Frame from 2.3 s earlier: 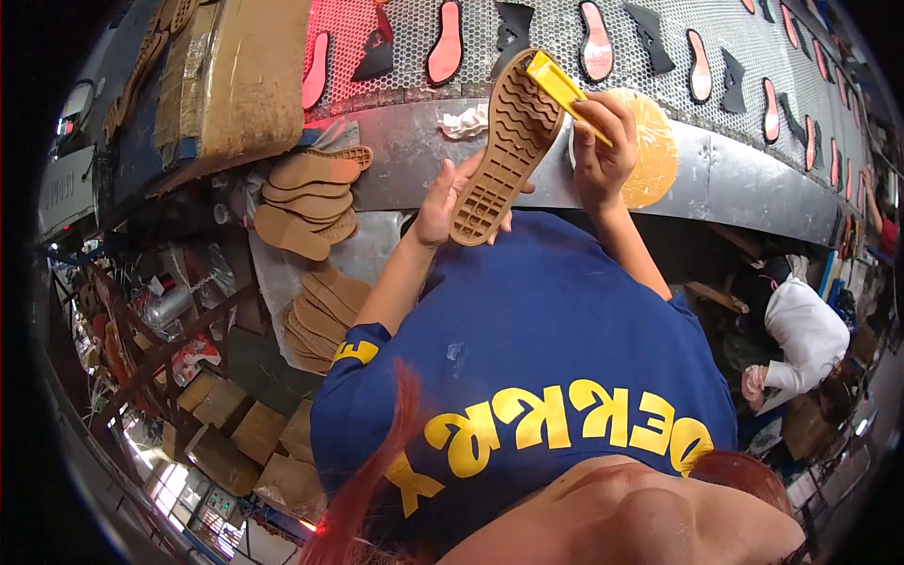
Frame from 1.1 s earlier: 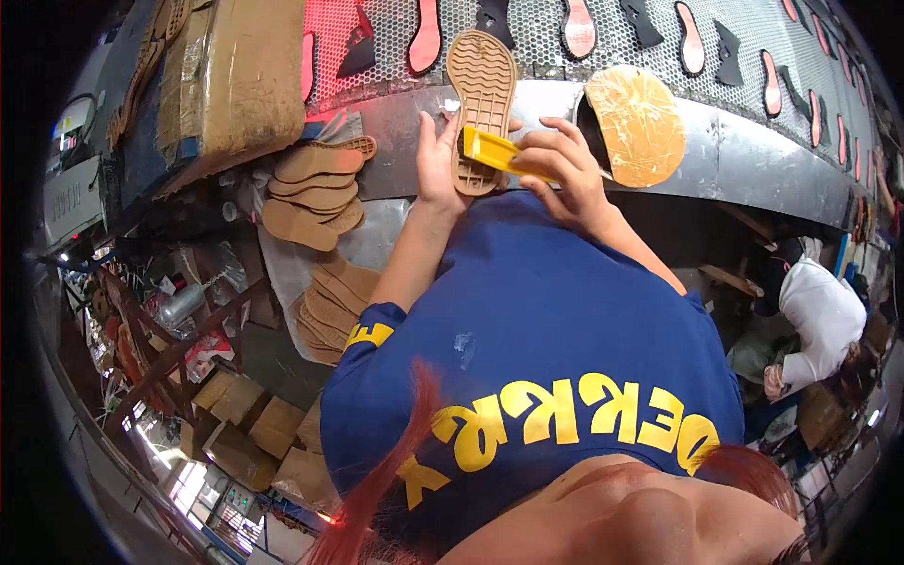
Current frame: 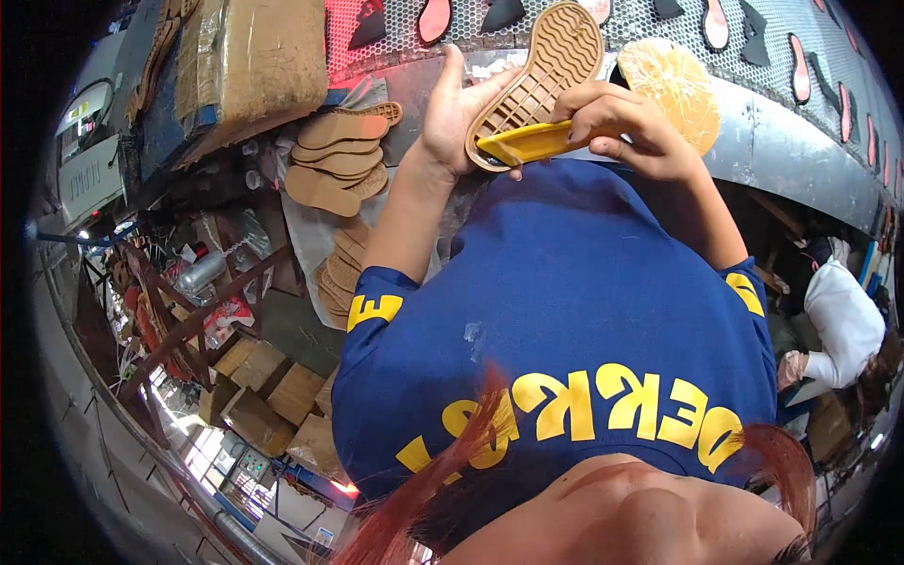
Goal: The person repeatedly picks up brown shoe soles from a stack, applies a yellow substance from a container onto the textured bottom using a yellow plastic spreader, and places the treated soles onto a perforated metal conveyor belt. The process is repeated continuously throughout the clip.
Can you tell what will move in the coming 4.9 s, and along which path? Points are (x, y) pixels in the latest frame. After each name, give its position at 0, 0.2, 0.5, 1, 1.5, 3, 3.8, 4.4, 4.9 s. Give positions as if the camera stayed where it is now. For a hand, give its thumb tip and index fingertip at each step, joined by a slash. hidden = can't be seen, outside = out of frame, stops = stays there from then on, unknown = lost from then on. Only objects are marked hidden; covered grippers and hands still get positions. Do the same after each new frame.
yellow plastic spreader: (530, 141) (538, 141) (666, 59) (628, 110) (664, 92) (525, 101) (494, 100) (601, 68) outside
brown shoe sole: (538, 88) (545, 89) (518, 57) (458, 84) (459, 93) (502, 95) (534, 83) (512, 41) (514, 61)
left hand: (442, 44)/(545, 73) (434, 44)/(556, 74) (435, 50)/(527, 49) (519, 98)/(458, 32) (534, 103)/(472, 35) (511, 31)/(534, 11) (543, 81)/(567, 42) (529, 62)/(553, 16) (480, 12)/(572, 34)
right hand: (588, 150)/(576, 136) (605, 139)/(591, 137) (702, 82)/(692, 63) (624, 125)/(621, 115) (687, 111)/(677, 94) (529, 184)/(551, 131) (518, 195)/(523, 142) (608, 125)/(639, 107) (628, 38)/(627, 7)

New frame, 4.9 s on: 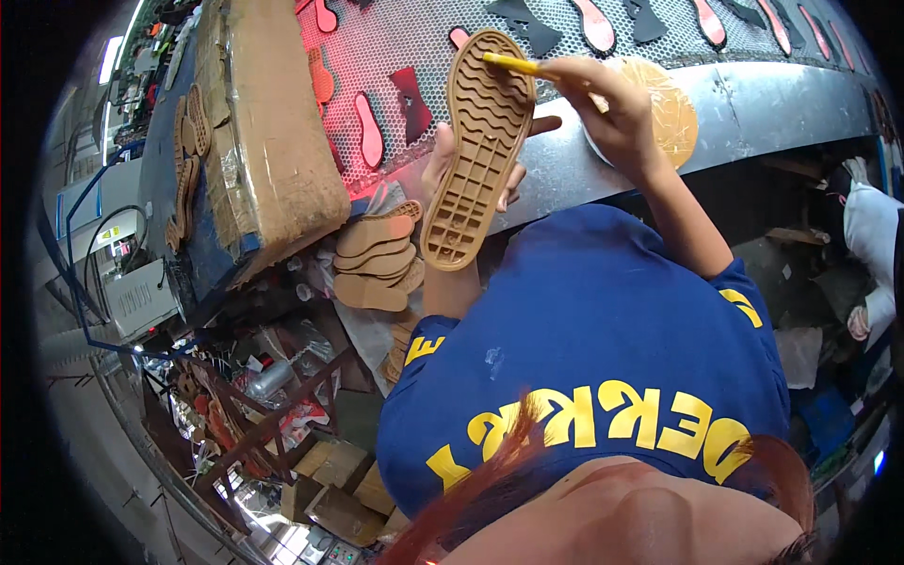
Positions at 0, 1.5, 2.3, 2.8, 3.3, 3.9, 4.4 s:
yellow plastic spreader: (520, 65) (596, 103) (610, 137) (608, 143) (588, 88) (491, 76) (486, 93)
brown shoe sole: (480, 148) (342, 70) stops
brown shoe sole: (394, 216) hidden (395, 232) (375, 180) (431, 140) (486, 145) (493, 148)
left hand: (442, 115)/(522, 102) (381, 116)/(382, 116) (401, 228)/(385, 225) (355, 240)/(361, 225) (469, 207)/(448, 152) (451, 213)/(500, 164) (435, 231)/(507, 167)
right hand: (562, 87)/(546, 62) (629, 106)/(620, 90) (612, 150)/(607, 139) (617, 144)/(614, 136) (630, 81)/(614, 75) (520, 137)/(515, 97) (521, 158)/(510, 118)

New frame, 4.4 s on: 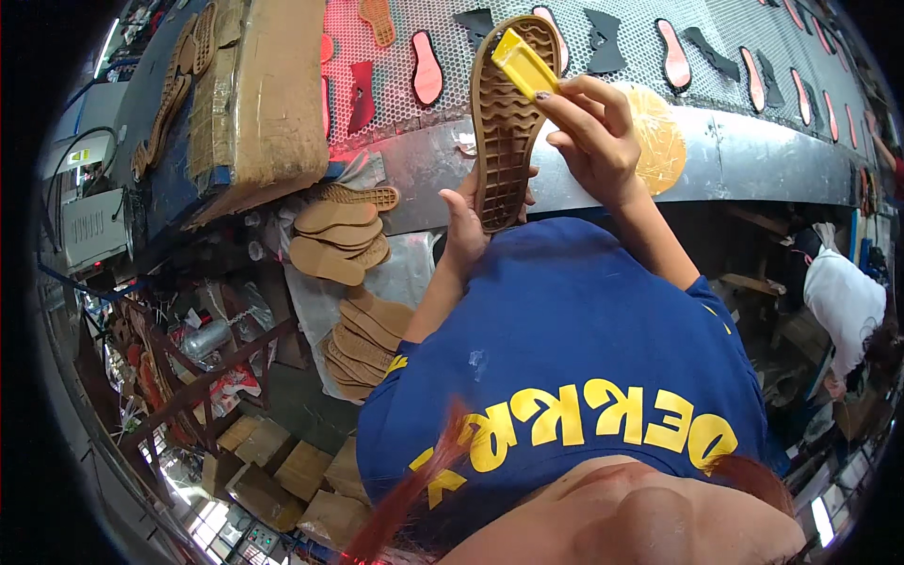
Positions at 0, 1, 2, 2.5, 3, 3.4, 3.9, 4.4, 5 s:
yellow plastic spreader: (527, 68) (502, 179) (513, 198) (649, 117) (604, 159) (610, 141) (557, 128) (539, 137) (485, 171)
brown shoe sole: (508, 124) (492, 127) (535, 156) (479, 100) (421, 150) (414, 165) (431, 172) (442, 173) (450, 165)
left hand: (431, 192)/(511, 149) (395, 141)/(489, 115) (438, 106)/(532, 137) (441, 124)/(486, 104) (476, 153)/(437, 108) (482, 150)/(442, 114) (506, 161)/(449, 123) (519, 160)/(463, 116) (516, 133)/(499, 95)
right hand: (543, 135)/(541, 97) (535, 229)/(527, 203) (575, 196)/(562, 194) (692, 132)/(671, 115) (600, 166)/(597, 160) (622, 140)/(615, 133) (557, 163)/(566, 126) (537, 177)/(548, 136) (495, 228)/(501, 172)

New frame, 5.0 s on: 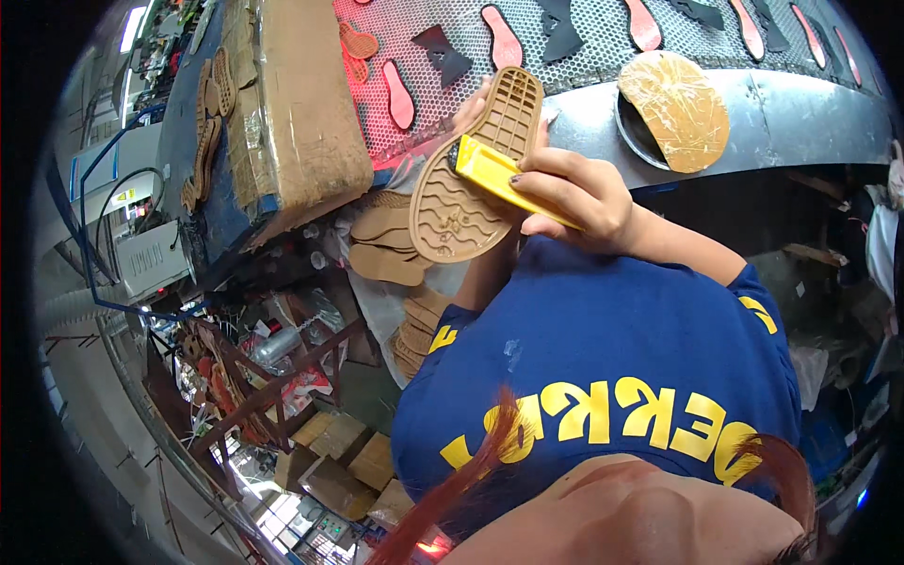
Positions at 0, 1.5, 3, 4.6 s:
yellow plastic spreader: (506, 178) (536, 147) (523, 163) (664, 131)
brown shoe sole: (480, 169) (470, 135) (488, 124) (401, 14)
left hand: (542, 126)/(516, 92) (569, 163)/(544, 92) (454, 114)/(514, 85) (403, 195)/(397, 177)
right hand: (523, 235)/(522, 177) (564, 182)/(569, 148) (539, 170)/(526, 155) (667, 139)/(665, 123)

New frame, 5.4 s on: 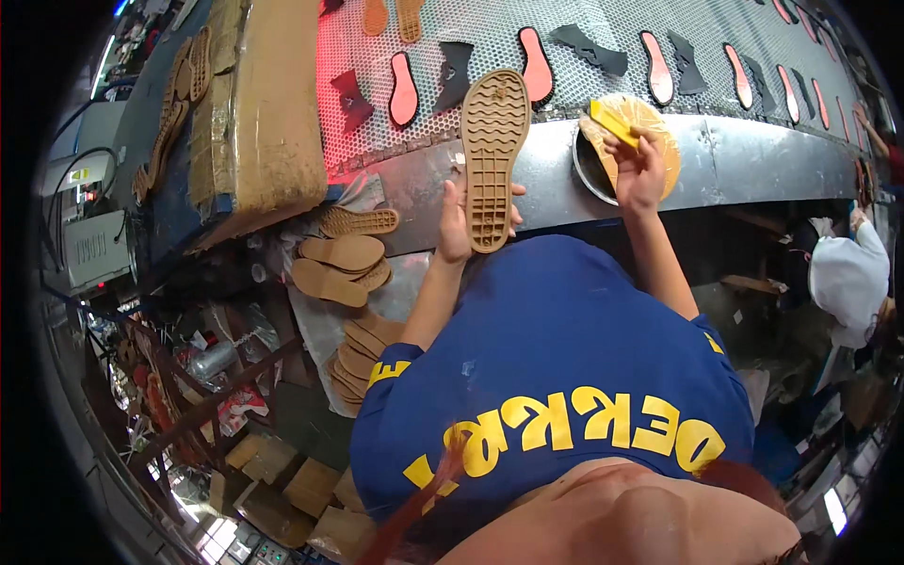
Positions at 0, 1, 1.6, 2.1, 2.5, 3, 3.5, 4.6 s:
yellow plastic spreader: (616, 124) (546, 119) (517, 198) (515, 219) (519, 228) (612, 169) (594, 169) (565, 153)
brown shoe sole: (493, 158) (518, 167) (505, 155) (524, 166) (538, 181) (441, 122) (452, 175) (470, 191)
left hand: (441, 179)/(501, 162) (445, 191)/(521, 171) (415, 145)/(503, 135) (446, 123)/(524, 141) (467, 119)/(542, 158) (450, 150)/(460, 116) (506, 182)/(460, 130) (536, 203)/(513, 128)
right hand: (644, 139)/(635, 123) (564, 148)/(562, 125) (539, 230)/(535, 202) (552, 245)/(542, 224) (571, 238)/(550, 226) (617, 172)/(619, 160) (598, 175)/(598, 169) (572, 193)/(578, 156)

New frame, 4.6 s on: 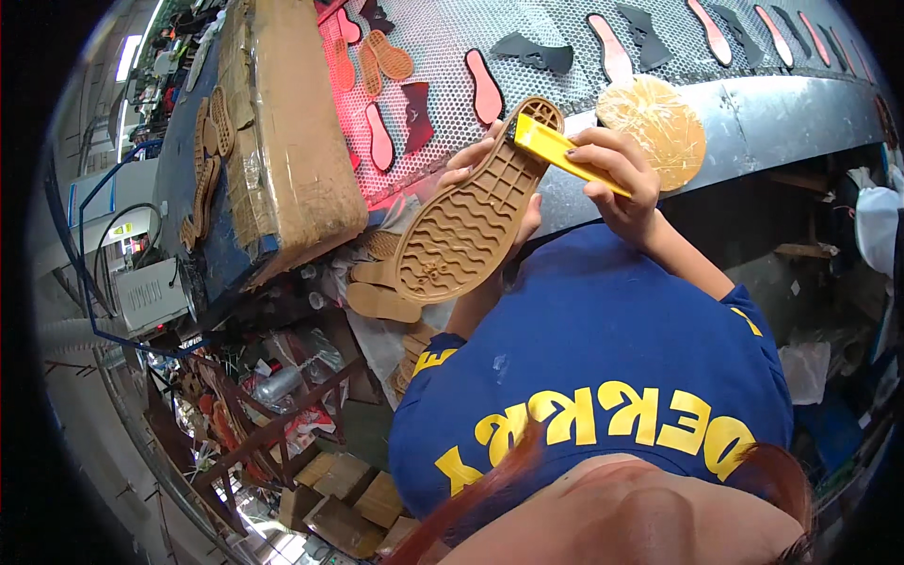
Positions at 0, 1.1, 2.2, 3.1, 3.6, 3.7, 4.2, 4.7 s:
yellow plastic spreader: (562, 153) (482, 216) (502, 120) (647, 140) (634, 155) (630, 155) (623, 154) (626, 133)
brown shoe sole: (477, 206) (509, 172) (494, 176) (380, 61) stops
brown shoe sole: (381, 244) (381, 244) (381, 244) (381, 244) (368, 255) (373, 241) (425, 169) (443, 126)
left hand: (548, 206)/(506, 139) (552, 192)/(531, 136) (443, 150)/(509, 125) (421, 208)/(392, 211) (405, 264)/(399, 267) (408, 264)/(410, 255) (433, 199)/(417, 195) (465, 151)/(467, 150)
right hand: (575, 191)/(577, 153) (513, 261)/(510, 219) (532, 130)/(503, 113) (657, 138)/(652, 125) (639, 154)/(638, 148) (635, 157)/(635, 151) (628, 162)/(628, 153) (648, 133)/(638, 125)

